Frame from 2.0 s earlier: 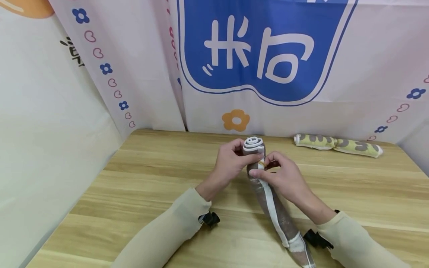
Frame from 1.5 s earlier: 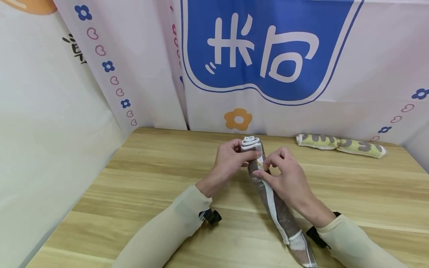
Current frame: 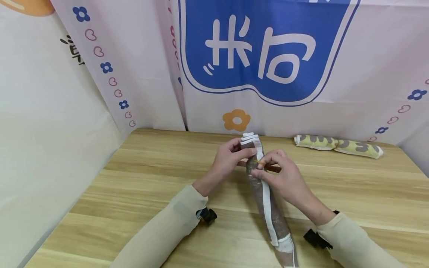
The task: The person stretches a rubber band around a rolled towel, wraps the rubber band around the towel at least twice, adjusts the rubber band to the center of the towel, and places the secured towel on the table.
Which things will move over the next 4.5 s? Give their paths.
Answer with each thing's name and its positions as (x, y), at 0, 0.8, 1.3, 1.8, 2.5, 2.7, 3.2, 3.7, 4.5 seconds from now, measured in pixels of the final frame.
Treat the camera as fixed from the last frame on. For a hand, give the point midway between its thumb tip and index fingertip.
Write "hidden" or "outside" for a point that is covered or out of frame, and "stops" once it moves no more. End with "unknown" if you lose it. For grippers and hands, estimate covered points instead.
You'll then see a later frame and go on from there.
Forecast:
rolled brown towel with white trim: (267, 202) (268, 199) (270, 196) (269, 192) (268, 192) (271, 196) (270, 192) (260, 193) (256, 194)
left hand: (247, 148) (247, 152) (243, 151) (245, 146) (251, 152) (253, 156) (248, 152) (244, 150) (243, 148)

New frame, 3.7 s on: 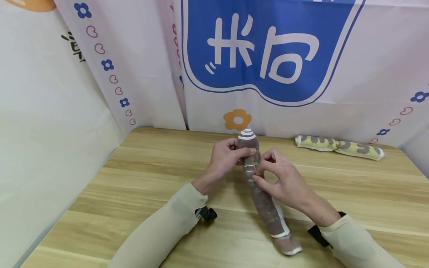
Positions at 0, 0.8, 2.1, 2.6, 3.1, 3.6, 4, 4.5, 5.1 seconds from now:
rolled brown towel with white trim: (261, 194) (257, 194) (265, 192) (269, 198) (260, 197) (263, 186) (263, 183) (266, 188) (251, 191)
thin yellow rubber band: (253, 168) (254, 165) (262, 163) (264, 165) (252, 173) (260, 165) (260, 162) (263, 163) (253, 170)
left hand: (245, 150) (244, 148) (251, 152) (257, 157) (248, 153) (248, 146) (247, 148) (250, 152) (242, 152)
right hand: (250, 178) (249, 176) (256, 167) (256, 170) (247, 180) (253, 170) (255, 166) (255, 169) (248, 177)

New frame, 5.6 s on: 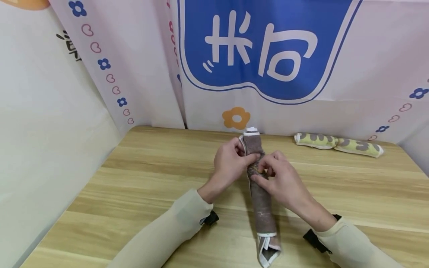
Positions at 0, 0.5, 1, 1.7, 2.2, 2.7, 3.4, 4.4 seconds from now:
rolled brown towel with white trim: (259, 193) (260, 184) (259, 185) (254, 186) (257, 184) (261, 186) (255, 180) (254, 184)
thin yellow rubber band: (258, 169) (260, 158) (259, 161) (254, 165) (257, 162) (258, 163) (258, 157) (252, 166)
left hand: (245, 154) (248, 146) (250, 148) (248, 147) (248, 147) (248, 150) (247, 147) (245, 153)
right hand: (250, 174) (256, 164) (252, 166) (249, 171) (254, 166) (252, 170) (256, 161) (250, 174)

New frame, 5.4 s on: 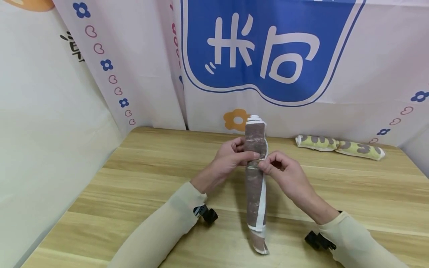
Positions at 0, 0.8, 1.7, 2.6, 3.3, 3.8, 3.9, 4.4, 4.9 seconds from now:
rolled brown towel with white trim: (255, 182) (260, 183) (260, 179) (266, 178) (264, 174) (263, 182) (263, 184) (262, 182) (258, 172)
thin yellow rubber band: (257, 162) (262, 162) (264, 162) (265, 165) (264, 162) (265, 174) (265, 175) (257, 169) (257, 162)
left hand: (251, 148) (252, 147) (248, 148) (253, 148) (254, 152) (254, 158) (254, 159) (251, 156) (253, 146)
right hand: (256, 165) (259, 171) (256, 169) (261, 169) (258, 167) (257, 177) (258, 179) (253, 177) (256, 164)

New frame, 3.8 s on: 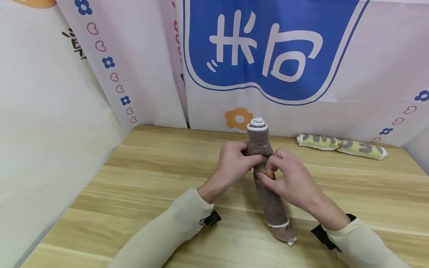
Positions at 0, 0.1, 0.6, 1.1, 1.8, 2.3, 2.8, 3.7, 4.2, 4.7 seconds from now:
rolled brown towel with white trim: (265, 181) (265, 182) (263, 181) (260, 171) (257, 173) (253, 175) (259, 166) (259, 170) (258, 171) (258, 165)
thin yellow rubber band: (266, 173) (266, 174) (259, 168) (258, 161) (262, 160) (256, 169) (263, 159) (261, 163) (260, 158) (258, 155)
left hand: (256, 156) (256, 157) (253, 154) (254, 145) (255, 148) (251, 148) (252, 142) (250, 146) (249, 144) (247, 140)
right hand: (259, 176) (259, 177) (255, 175) (257, 163) (256, 167) (252, 175) (258, 166) (257, 169) (258, 164) (259, 161)

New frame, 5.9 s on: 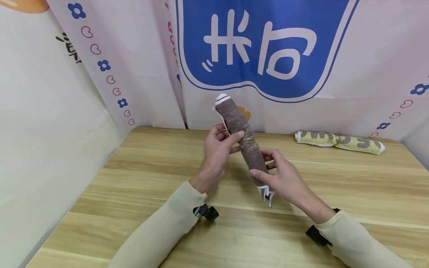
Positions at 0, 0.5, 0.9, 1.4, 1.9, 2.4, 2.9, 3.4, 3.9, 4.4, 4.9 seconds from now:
rolled brown towel with white trim: (249, 147) (254, 145) (257, 142) (253, 149) (254, 152) (258, 156) (265, 157) (282, 156) (297, 153) (314, 154) (330, 152)
thin yellow rubber band: (247, 141) (252, 140) (255, 139) (256, 150) (256, 152) (258, 156) (265, 157) (282, 156) (294, 153) (312, 153) (327, 151)
left hand: (231, 128) (232, 128) (221, 121) (225, 141) (227, 149) (228, 153) (234, 155) (248, 154) (262, 151) (277, 152) (290, 150)
right hand: (249, 160) (257, 157) (265, 155) (269, 155) (271, 156) (274, 159) (281, 160) (298, 158) (314, 156) (329, 155) (345, 153)

